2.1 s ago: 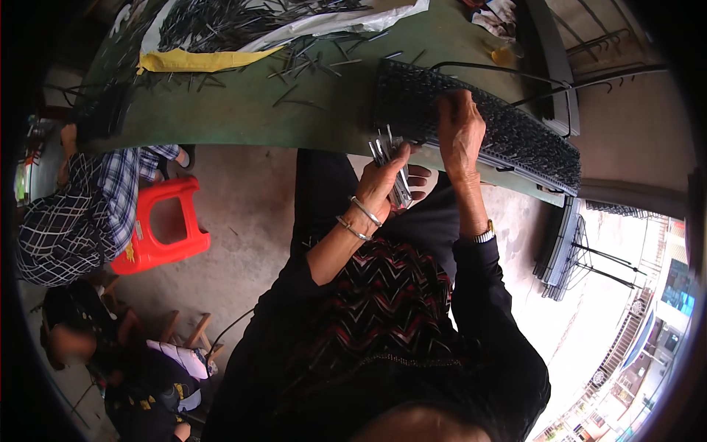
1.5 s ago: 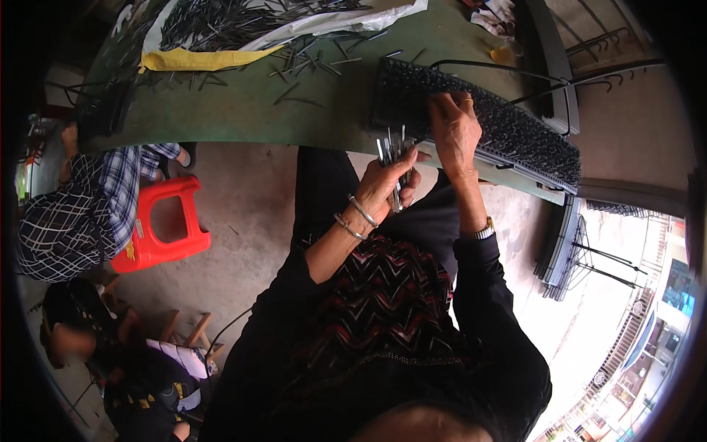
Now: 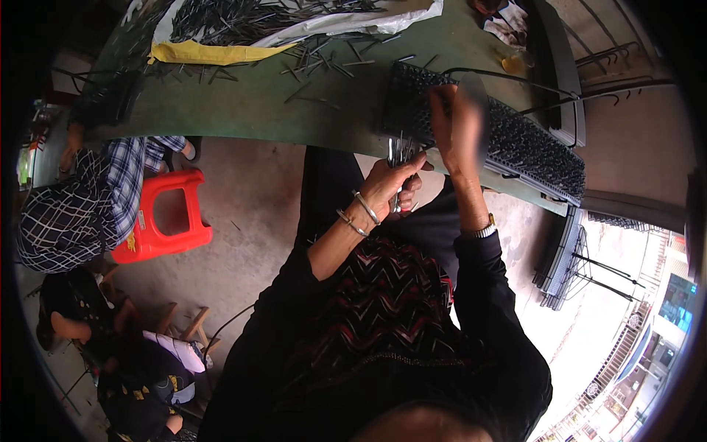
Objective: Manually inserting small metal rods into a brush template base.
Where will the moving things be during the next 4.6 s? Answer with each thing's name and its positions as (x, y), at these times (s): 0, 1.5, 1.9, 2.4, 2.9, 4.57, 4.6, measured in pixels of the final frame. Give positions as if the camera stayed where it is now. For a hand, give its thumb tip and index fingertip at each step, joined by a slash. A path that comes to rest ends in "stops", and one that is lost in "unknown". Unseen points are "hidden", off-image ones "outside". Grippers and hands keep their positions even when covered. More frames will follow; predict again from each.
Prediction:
bundle of thin metal rods: (399, 164) (399, 165) (402, 164) (397, 157) (377, 164) (367, 139) (367, 143)
left hand: (424, 155)/(428, 171) (424, 156)/(425, 171) (430, 156)/(426, 169) (424, 145)/(422, 157) (387, 143)/(395, 152) (380, 123)/(389, 125) (383, 128)/(393, 129)
right hand: (435, 93)/(435, 90) (422, 116)/(422, 108) (440, 115)/(440, 117) (443, 94)/(444, 91) (429, 102)/(432, 100) (427, 109)/(430, 100) (425, 111)/(428, 101)

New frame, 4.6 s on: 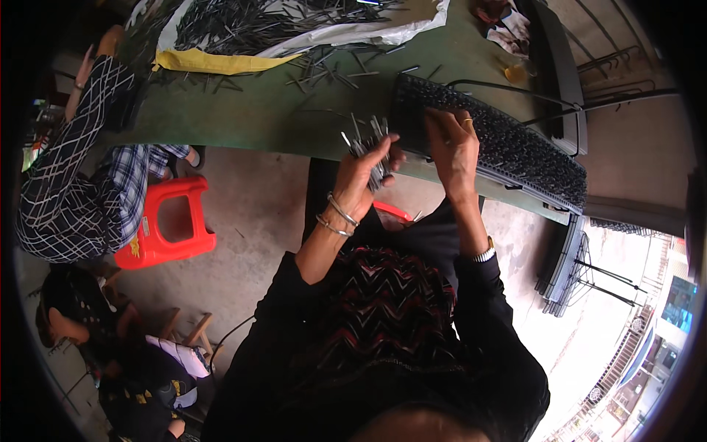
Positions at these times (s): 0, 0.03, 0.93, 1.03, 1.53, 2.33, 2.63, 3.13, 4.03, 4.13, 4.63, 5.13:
bundle of thin metal rods: (372, 151) (372, 155) (372, 169) (373, 170) (375, 170) (374, 174) (377, 175) (375, 174) (381, 178) stops
thin metal rod: hidden hidden hidden hidden hidden (389, 145) (406, 157) hidden hidden hidden hidden hidden
left hand: (385, 136)/(394, 137) (388, 141)/(397, 142) (388, 155)/(395, 160) (389, 156)/(396, 161) (396, 158)/(398, 163) (395, 159)/(397, 164) (397, 158)/(399, 161) (394, 160)/(397, 165) (403, 167)/(405, 169) stops
right hand: (432, 121)/(434, 112) (429, 123)/(432, 113) (428, 108)/(429, 103) (423, 109)/(423, 103) (408, 152)/(406, 145) (410, 126)/(412, 118) (423, 138)/(420, 136) (425, 105)/(425, 100) (414, 117)/(412, 109) (413, 121)/(411, 111) (437, 123)/(436, 119) (426, 113)/(425, 107)

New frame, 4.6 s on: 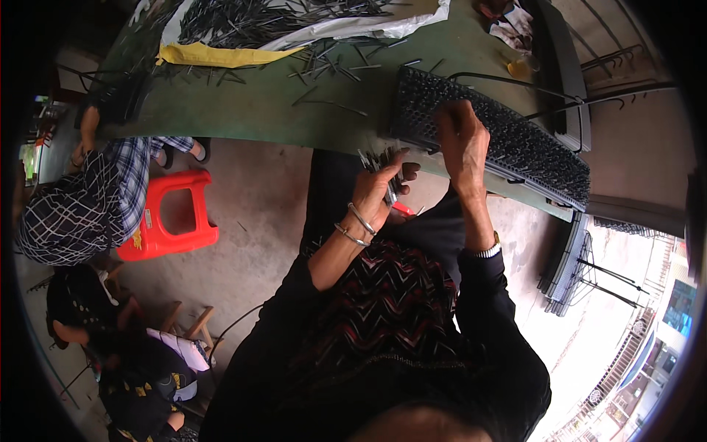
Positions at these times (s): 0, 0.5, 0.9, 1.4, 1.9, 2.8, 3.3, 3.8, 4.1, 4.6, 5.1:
bundle of thin metal rods: (383, 171) (386, 171) (389, 173) (389, 172) (389, 171) (404, 179) (406, 180) (404, 178) stops
thin metal rod: hidden hidden hidden hidden (416, 164) (433, 105) (432, 107) (431, 106) hidden hidden hidden
left hand: (403, 157)/(406, 157) (405, 158)/(406, 157) (407, 160)/(410, 159) (409, 161)/(409, 157) (413, 162)/(416, 159) (413, 161)/(425, 161) (420, 166)/(431, 166) (419, 168)/(427, 170) stops
right hand: (438, 115)/(438, 112) (428, 105)/(427, 100) (422, 110)/(420, 101) (416, 150)/(415, 149) (423, 151)/(420, 150) (445, 103)/(446, 100) (443, 105)/(444, 101) (442, 105)/(442, 102) (438, 109)/(437, 104) (434, 110)/(434, 104) (430, 152)/(429, 145)

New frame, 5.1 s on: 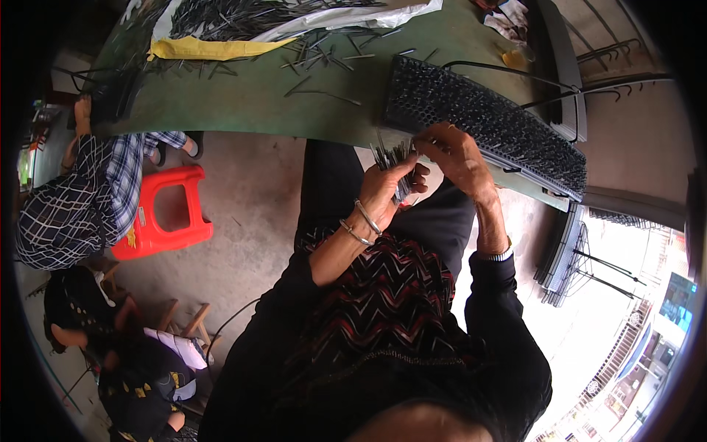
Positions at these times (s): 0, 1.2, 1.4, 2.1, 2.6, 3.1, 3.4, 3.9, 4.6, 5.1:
bundle of thin metal rods: (395, 167) (399, 152) (403, 159) (404, 166) (397, 161) (389, 166) (388, 167) (380, 169) stops
thin metal rod: hidden hidden hidden hidden hidden (412, 140) (410, 149) (413, 101) hidden hidden
left hand: (414, 154)/(418, 159) (421, 144)/(422, 148) (426, 155)/(426, 157) (416, 155)/(429, 153) (415, 149)/(419, 153) (413, 153)/(415, 157) (410, 156)/(410, 159) (400, 159)/(403, 163) (391, 152)/(401, 155) (392, 151)/(403, 153)
right hand: (426, 141)/(424, 134) (445, 137)/(446, 133) (436, 145)/(434, 142) (457, 101)/(456, 98) (446, 107)/(445, 97) (418, 143)/(418, 141) (418, 139)/(416, 137) (435, 93)/(436, 91) (412, 96)/(411, 88) (409, 97)/(409, 88)

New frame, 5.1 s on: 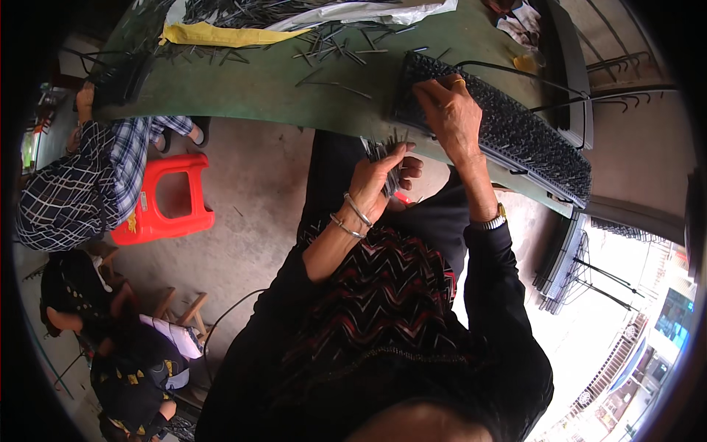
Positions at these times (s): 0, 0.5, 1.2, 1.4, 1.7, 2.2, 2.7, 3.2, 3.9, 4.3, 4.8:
bundle of thin metal rods: (387, 161) (389, 165) (407, 176) (408, 174) (395, 161) stops
thin metal rod: hidden hidden hidden (428, 159) (432, 141) (436, 94) (432, 92) hidden hidden hidden hidden
left hand: (401, 145)/(412, 149) (410, 151)/(419, 154) (430, 176)/(435, 179) (430, 172)/(436, 176) (418, 148)/(427, 155) (412, 153)/(425, 155) (411, 151)/(424, 154) stops
right hand: (420, 93)/(421, 84) (420, 140)/(419, 136) (433, 155)/(430, 154) (435, 156)/(433, 155) (450, 131)/(447, 128) (450, 94)/(452, 90) (442, 92)/(445, 86) (446, 90)/(447, 84) (434, 92)/(434, 87) (431, 98)/(430, 92) (441, 101)/(443, 91)

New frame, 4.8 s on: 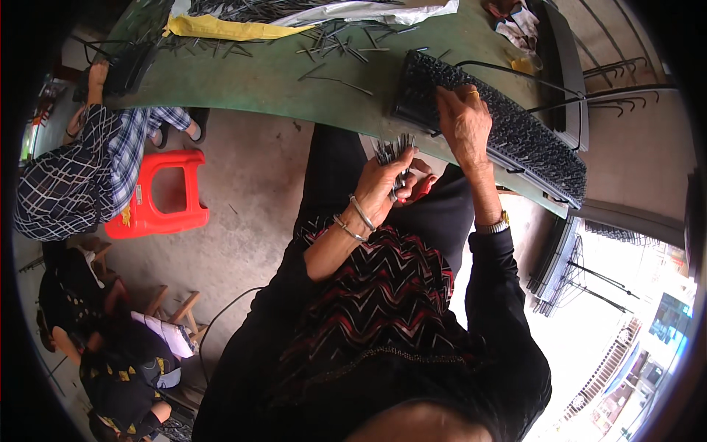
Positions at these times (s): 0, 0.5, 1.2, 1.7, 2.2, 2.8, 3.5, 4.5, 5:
bundle of thin metal rods: (394, 161) (401, 160) (398, 159) (399, 163) (402, 161) (419, 168) (413, 169) (419, 171) (423, 174)
thin metal rod: hidden (418, 148) (447, 118) hidden hidden hidden hidden hidden hidden
left hand: (413, 149)/(419, 154) (425, 156)/(427, 156) (420, 146)/(425, 146) (416, 148)/(427, 150) (422, 149)/(434, 155) (443, 170)/(449, 174) (433, 152)/(443, 172) (439, 160)/(449, 185) (442, 164)/(452, 189)
right hand: (440, 98)/(442, 89) (430, 148)/(428, 144) (460, 113)/(457, 111) (460, 102)/(459, 97) (452, 104)/(452, 92) (441, 158)/(437, 159) (481, 111)/(480, 107) (467, 105)/(468, 104) (467, 103)/(470, 102)

